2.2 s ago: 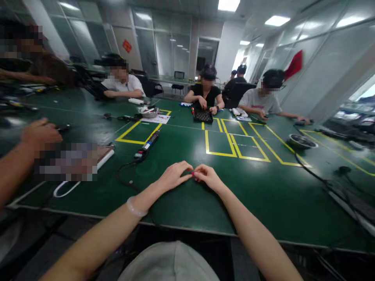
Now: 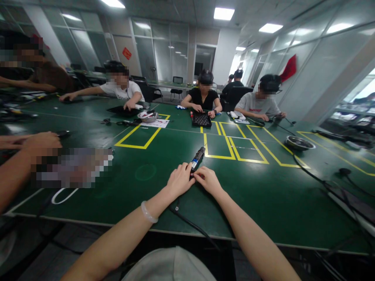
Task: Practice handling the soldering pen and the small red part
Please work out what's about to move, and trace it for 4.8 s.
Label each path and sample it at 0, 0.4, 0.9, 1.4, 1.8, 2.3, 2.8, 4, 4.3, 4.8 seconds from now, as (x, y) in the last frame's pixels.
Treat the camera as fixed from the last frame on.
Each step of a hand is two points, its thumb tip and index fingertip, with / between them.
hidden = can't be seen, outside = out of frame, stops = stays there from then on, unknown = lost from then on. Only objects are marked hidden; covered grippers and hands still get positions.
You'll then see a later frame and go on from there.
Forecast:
black corded soldering pen with blue label: (197, 160) (197, 160) (185, 154) (148, 145) (144, 144) (144, 143) (141, 148) (141, 148) (141, 145) (153, 148)
left hand: (194, 177)/(193, 165) (195, 175)/(193, 164) (180, 169)/(179, 157) (147, 158)/(144, 150) (143, 158)/(137, 153) (141, 154)/(137, 154) (188, 165)/(189, 162) (174, 158)/(172, 151) (143, 158)/(135, 156) (154, 162)/(147, 157)

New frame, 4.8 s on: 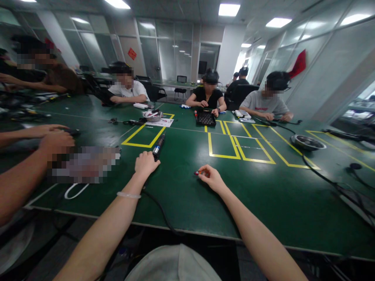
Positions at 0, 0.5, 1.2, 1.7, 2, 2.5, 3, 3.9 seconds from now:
black corded soldering pen with blue label: (158, 147) (196, 157) (201, 159) (198, 157) (193, 156) (155, 146) (149, 144) (146, 148)
left hand: (160, 160)/(152, 156) (193, 176)/(190, 167) (197, 173)/(192, 169) (192, 173)/(188, 163) (183, 171)/(182, 161) (149, 159)/(144, 152) (143, 157)/(139, 153) (201, 179)/(204, 166)

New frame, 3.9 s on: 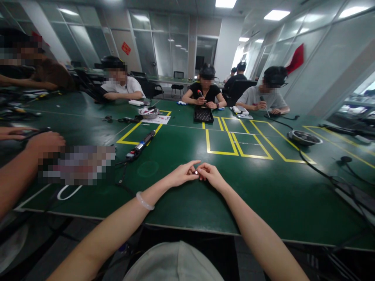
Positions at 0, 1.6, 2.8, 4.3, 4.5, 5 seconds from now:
black corded soldering pen with blue label: (141, 146) hidden (197, 156) (176, 149) (161, 145) (142, 140)
right hand: (198, 169)/(198, 172) (198, 172)/(198, 170) (197, 172)/(197, 170) (203, 169)/(201, 163) stops

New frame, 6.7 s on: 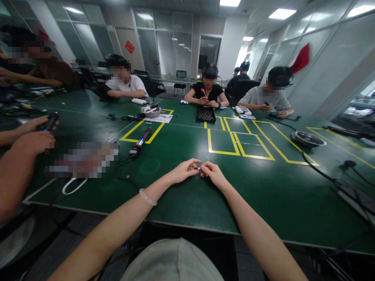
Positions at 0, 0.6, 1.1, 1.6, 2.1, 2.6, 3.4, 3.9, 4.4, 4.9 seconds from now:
black corded soldering pen with blue label: (141, 143) (141, 143) (141, 143) (141, 143) (141, 143) (141, 143) (143, 138) (147, 140) (187, 149) (197, 154)
left hand: (200, 172)/(202, 164) (198, 173)/(198, 168) (197, 171)/(198, 166) (197, 171)/(198, 168) (196, 172)/(196, 171) (195, 173)/(195, 172) (144, 151)/(135, 150) (152, 153)/(142, 149) (187, 167)/(182, 155) (194, 173)/(191, 160)
right hand: (201, 166)/(201, 171) (200, 168)/(201, 169) (199, 171)/(200, 168) (201, 170)/(200, 167) (199, 172)/(199, 169) stops

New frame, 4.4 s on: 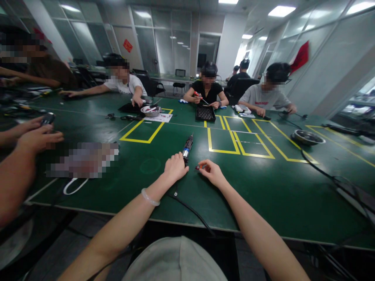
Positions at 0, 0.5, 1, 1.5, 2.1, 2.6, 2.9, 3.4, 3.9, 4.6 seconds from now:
black corded soldering pen with blue label: (187, 148) (197, 153) (199, 155) (199, 154) (194, 151) (160, 142) (143, 140) (140, 140) (138, 143) (138, 143)
left hand: (188, 166)/(182, 155) (194, 172)/(191, 159) (195, 173)/(193, 161) (198, 170)/(194, 160) (190, 167)/(188, 154) (157, 155)/(153, 146) (142, 151)/(137, 145) (140, 154)/(133, 148) (160, 147)/(160, 144) (198, 171)/(199, 169)

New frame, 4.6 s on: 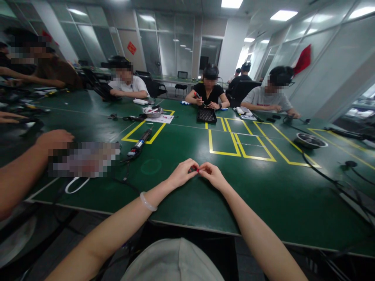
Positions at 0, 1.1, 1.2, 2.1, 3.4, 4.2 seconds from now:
black corded soldering pen with blue label: (139, 144) (139, 144) (139, 144) (139, 144) (139, 144) (154, 144)
left hand: (198, 172)/(199, 171) (197, 172)/(199, 169) (197, 172)/(199, 168) (198, 172)/(199, 170) (197, 171)/(198, 167) (153, 160)/(149, 152)

